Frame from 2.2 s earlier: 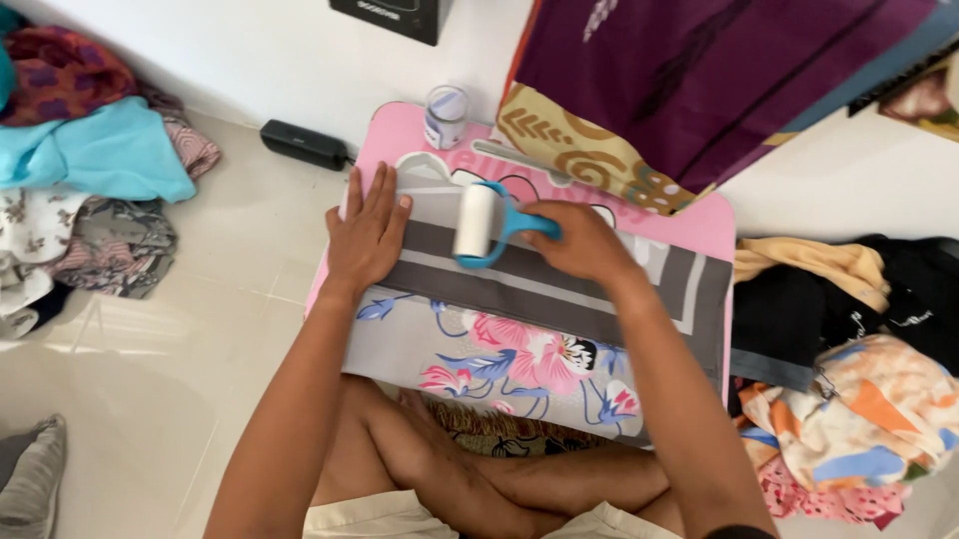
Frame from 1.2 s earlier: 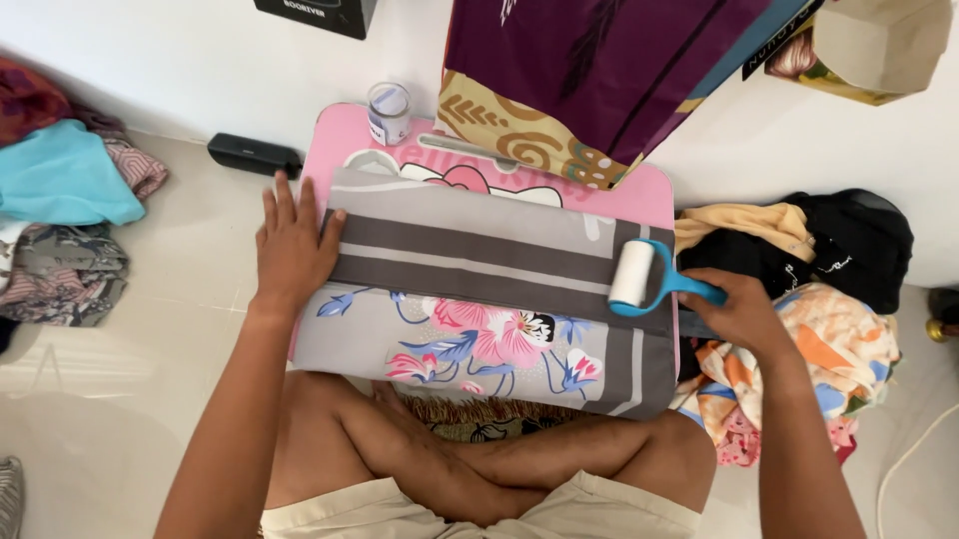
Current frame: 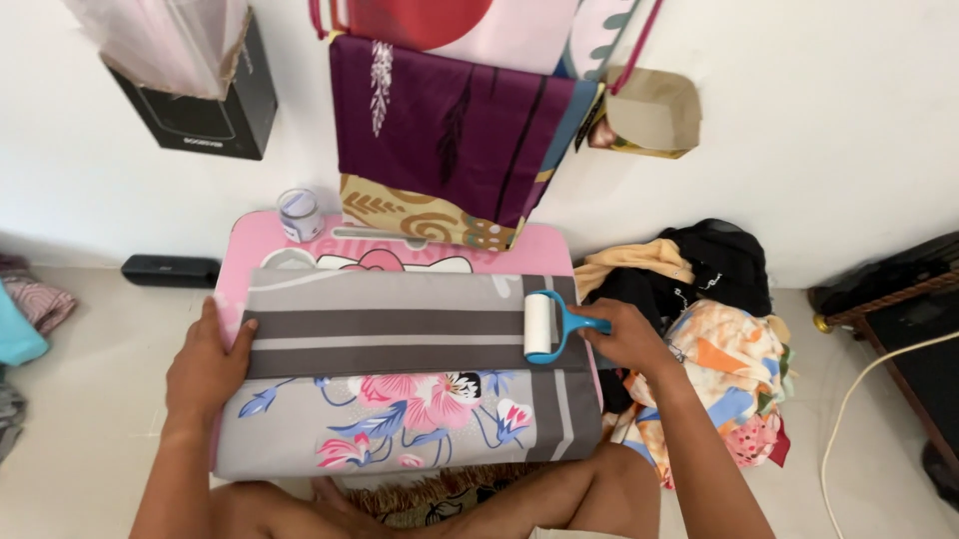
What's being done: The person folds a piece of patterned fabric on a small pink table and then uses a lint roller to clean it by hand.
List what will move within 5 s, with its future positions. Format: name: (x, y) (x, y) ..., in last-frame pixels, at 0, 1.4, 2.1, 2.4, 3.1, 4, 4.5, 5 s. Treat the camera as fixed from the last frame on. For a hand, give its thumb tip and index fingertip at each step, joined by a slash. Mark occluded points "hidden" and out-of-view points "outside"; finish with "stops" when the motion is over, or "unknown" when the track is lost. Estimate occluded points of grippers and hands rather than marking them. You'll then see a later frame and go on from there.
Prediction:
blue lint roller with white roll: (565, 323) (453, 281) (587, 299) (489, 308) (331, 305) (596, 319) (447, 281) (353, 274)
left hand: (252, 323)/(208, 303) (261, 330)/(247, 297) (258, 330)/(245, 303) (250, 312)/(243, 293) (242, 326)/(249, 288) (243, 329)/(254, 298) (236, 323)/(234, 290) (241, 320)/(242, 288)
right hand: (582, 330)/(565, 311) (473, 288)/(453, 270) (598, 306)/(591, 288) (505, 316)/(493, 295) (355, 310)/(336, 292) (616, 329)/(601, 306) (464, 292)/(452, 270) (378, 281)/(357, 262)

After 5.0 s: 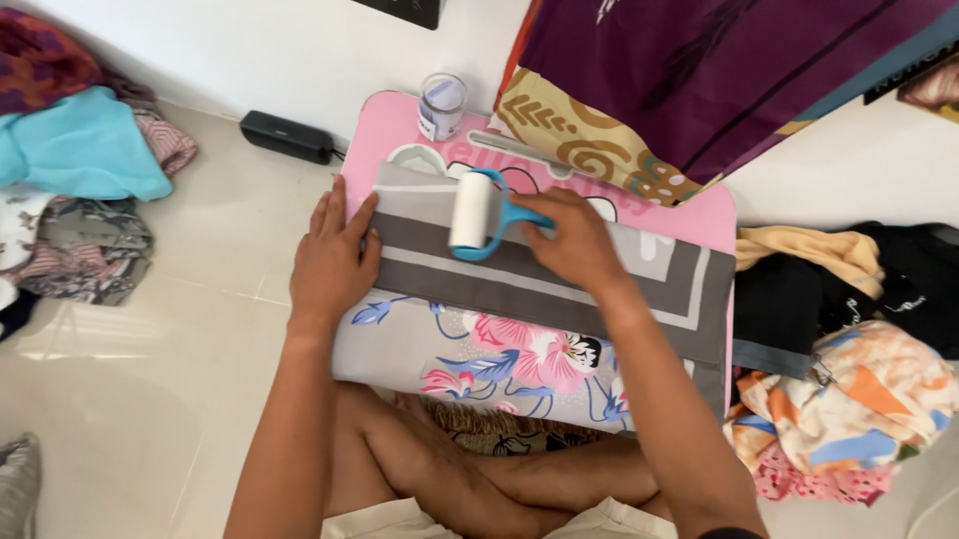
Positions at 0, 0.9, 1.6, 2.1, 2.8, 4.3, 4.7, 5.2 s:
blue lint roller with white roll: (502, 214) (668, 296) (421, 232) (457, 255) (754, 332) (647, 283) (576, 290) (495, 238)
left hand: (374, 236)/(377, 198) (358, 246)/(350, 203) (345, 246)/(348, 200) (365, 251)/(356, 200) (368, 254)/(361, 206) (358, 260)/(348, 214) (355, 261)/(346, 214) (348, 265)/(338, 210)
right hand: (526, 227)/(511, 201) (683, 311)/(680, 285) (442, 247)/(429, 218) (482, 270)/(465, 243) (773, 345)/(765, 320) (646, 305)/(654, 283) (580, 314)/(584, 287) (518, 257)/(508, 227)

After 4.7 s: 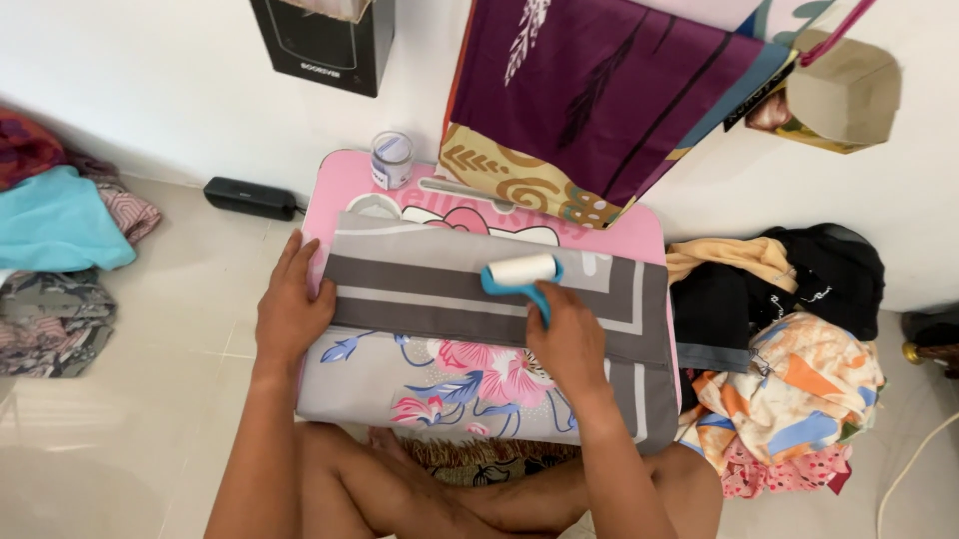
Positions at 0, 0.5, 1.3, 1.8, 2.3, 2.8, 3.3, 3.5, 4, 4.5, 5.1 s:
blue lint roller with white roll: (527, 289) (445, 250) (545, 271) (627, 292) (393, 277) (613, 304) (709, 327) (889, 237) (870, 148) (839, 139) (839, 139)
left hand: (326, 283)/(316, 242) (320, 286)/(308, 238) (319, 286)/(313, 243) (308, 258)/(311, 239) (326, 267)/(310, 236) (319, 270)/(305, 235) (306, 290)/(293, 252) (305, 291)/(289, 254) (312, 280)/(294, 244) (288, 343)/(249, 324) (333, 387)/(310, 404)
right hand: (532, 309)/(534, 286) (473, 264)/(461, 239) (571, 277)/(556, 259) (644, 300)/(637, 280) (419, 285)/(405, 266) (627, 313)/(621, 294) (696, 344)/(701, 320) (817, 263)/(845, 241) (815, 190)/(852, 167) (669, 390)/(711, 376) (638, 427)/(679, 380)

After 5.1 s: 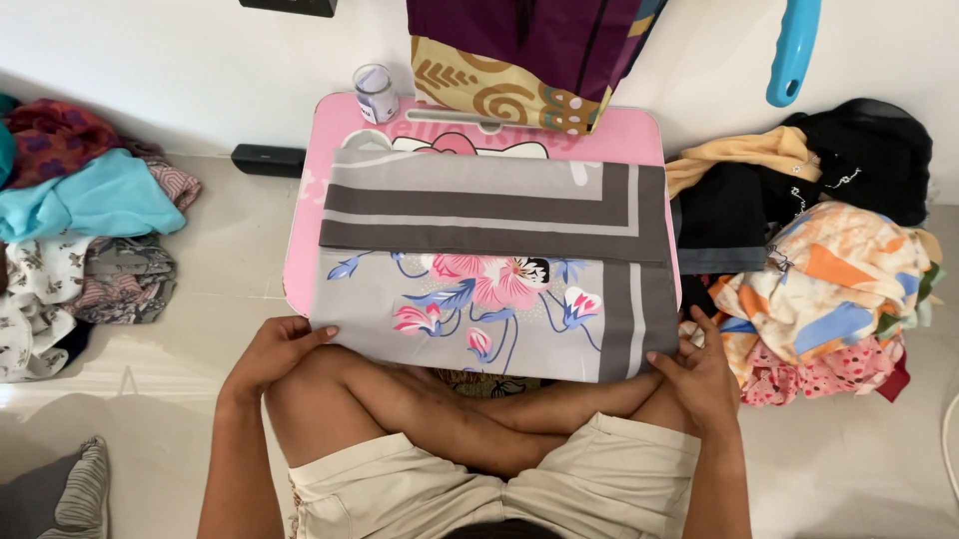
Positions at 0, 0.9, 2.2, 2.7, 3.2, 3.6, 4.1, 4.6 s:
gray striped floral fabric: (494, 265) (478, 264) (480, 271) (487, 246) (490, 257) stops
left hand: (345, 329)/(328, 346) (285, 349)/(291, 338) (279, 376)/(290, 361) (272, 243)/(281, 243) (324, 208)/(320, 206) (334, 193)/(330, 192) stops
right hand: (652, 356)/(696, 307) (669, 364)/(655, 367) (684, 388)/(674, 373) (719, 256)/(724, 243) (661, 215)/(666, 202) (662, 207)/(667, 192) (667, 208)/(670, 203) (667, 211)/(669, 202)

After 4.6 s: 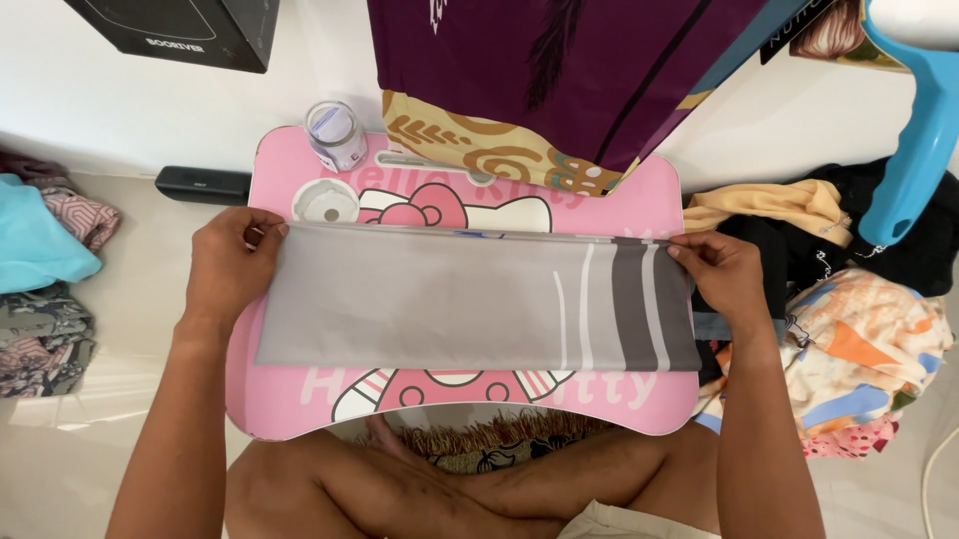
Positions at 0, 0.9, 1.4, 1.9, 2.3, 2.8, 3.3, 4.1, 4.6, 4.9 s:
gray striped floral fabric: (479, 299) (475, 303) (476, 297) (494, 363) (494, 403) (472, 298) (461, 295) stops
left hand: (276, 232)/(277, 225) (274, 229)/(281, 222) (275, 228)/(280, 224) (163, 314)/(159, 311) (189, 272)/(193, 262) (270, 222)/(275, 215) (478, 288)/(468, 249) (484, 286)/(463, 239) (489, 291)/(472, 242) (482, 292)/(472, 239)
right hand: (670, 249)/(673, 239) (667, 250)/(669, 244) (669, 244)/(669, 238) (791, 345)/(804, 326) (767, 301)/(774, 287) (662, 239)/(663, 232) (501, 279)/(502, 246) (512, 227)/(512, 230) (511, 228)/(512, 223) (473, 285)/(472, 246)

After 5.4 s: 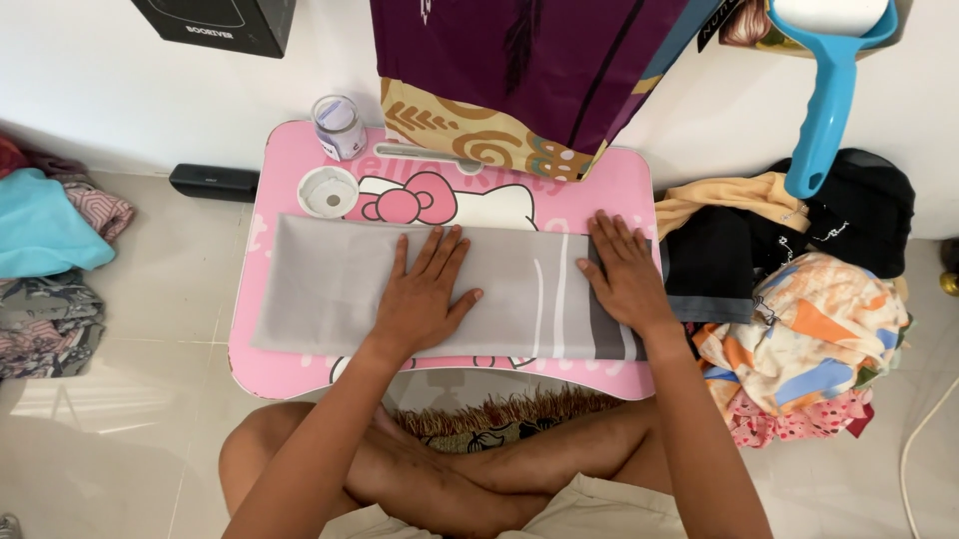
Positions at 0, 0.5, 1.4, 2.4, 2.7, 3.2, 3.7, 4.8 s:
blue lint roller with white roll: (836, 54) (836, 54) (836, 54) (836, 54) (836, 54) (852, 40) (611, 275) (534, 287)
left hand: (481, 289)/(466, 241) (479, 288)/(466, 239) (481, 289)/(461, 241) (486, 349)/(467, 244) (482, 351)/(469, 241) (482, 351)/(469, 242) (478, 351)/(470, 239) (453, 365)/(448, 231)
right hand: (578, 261)/(588, 222) (460, 337)/(485, 278) (596, 362)/(628, 310) (612, 380)/(635, 334) (711, 318)/(732, 279) (817, 101)/(839, 75) (640, 294)/(647, 257) (564, 300)/(556, 273)

